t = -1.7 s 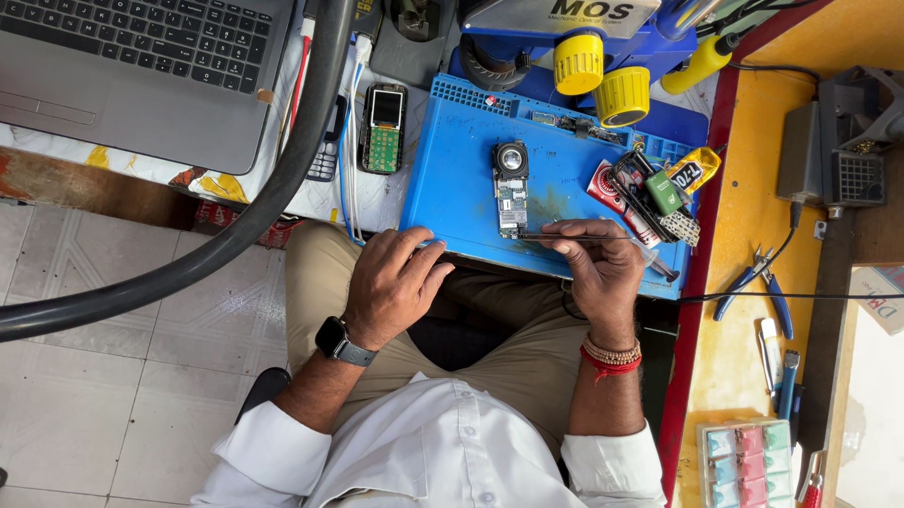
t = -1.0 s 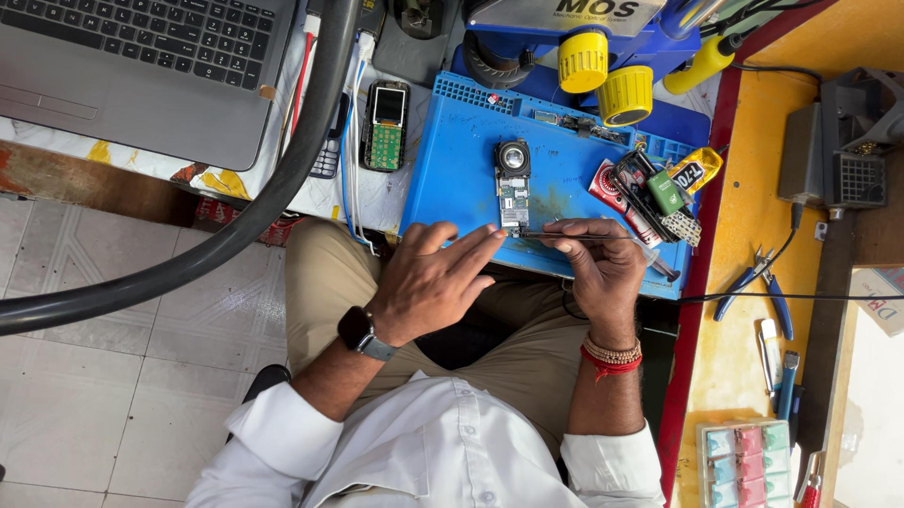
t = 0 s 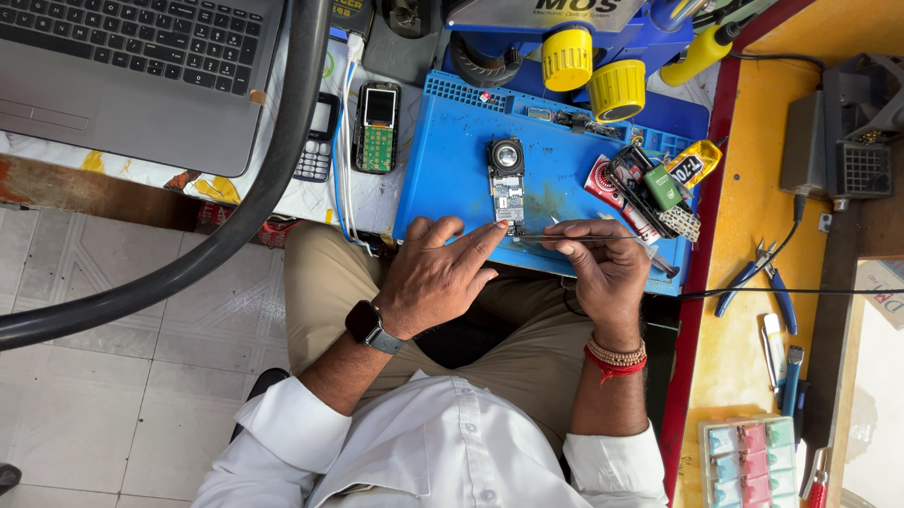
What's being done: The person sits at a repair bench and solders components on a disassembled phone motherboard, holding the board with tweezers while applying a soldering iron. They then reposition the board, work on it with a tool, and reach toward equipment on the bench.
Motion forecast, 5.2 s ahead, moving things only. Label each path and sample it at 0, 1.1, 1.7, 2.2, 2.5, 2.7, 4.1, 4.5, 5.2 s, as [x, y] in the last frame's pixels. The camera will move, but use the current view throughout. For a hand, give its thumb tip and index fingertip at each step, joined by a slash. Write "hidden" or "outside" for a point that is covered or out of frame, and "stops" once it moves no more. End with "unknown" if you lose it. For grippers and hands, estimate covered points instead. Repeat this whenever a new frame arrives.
hot air gun with black hose: [290, 127] outside outside outside outside outside [441, 166] [434, 186] [326, 230]
metal tweezers: [572, 237] [585, 225] [595, 234] [590, 231] [586, 222] [587, 218] [595, 226] [600, 230] [634, 231]
left hand: [493, 276]/[504, 223] outside unknown
right hand: [560, 241]/[570, 231] [597, 221]/[606, 213] [587, 232]/[597, 226] [587, 232]/[598, 225] [587, 224]/[596, 216] [584, 218]/[593, 207] [587, 228]/[597, 219] [589, 232]/[594, 220] [625, 230]/[625, 221]

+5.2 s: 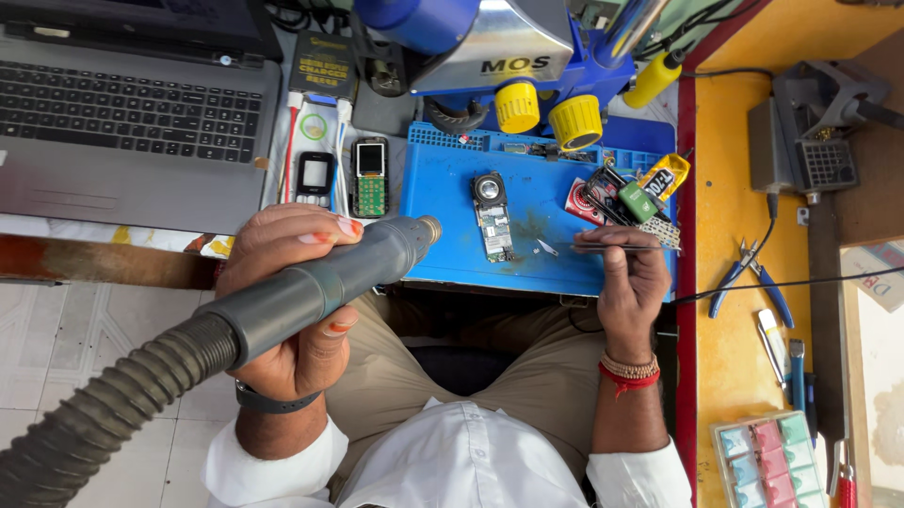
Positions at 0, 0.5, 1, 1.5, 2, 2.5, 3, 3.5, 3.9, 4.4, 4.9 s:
hot air gun with black hose: [325, 285] [235, 309] [198, 336] [220, 308] [160, 319] [189, 246] [277, 5] outside outside outside hidden
metal tweezers: [616, 247] [647, 273] [701, 326] [626, 250] [554, 218] [552, 221] [550, 214] [551, 210] [551, 210] [536, 230] [538, 245]
left hand: [363, 317]/[319, 237] [247, 351]/[197, 276] [187, 398]/[129, 322] [212, 353]/[153, 304] [142, 356]/[66, 333] [182, 269]/[133, 236] [312, 5]/outside outside outside outside [323, 202]/[313, 191]
right hand: [607, 247]/[607, 239] [626, 264]/[628, 265] [622, 331]/[663, 319] [604, 272]/[603, 265] [552, 239]/[559, 237] [550, 242]/[553, 240] [551, 233]/[554, 231] [554, 229]/[556, 225] [556, 230]/[558, 224] [549, 251]/[548, 245] [733, 309]/[739, 314]

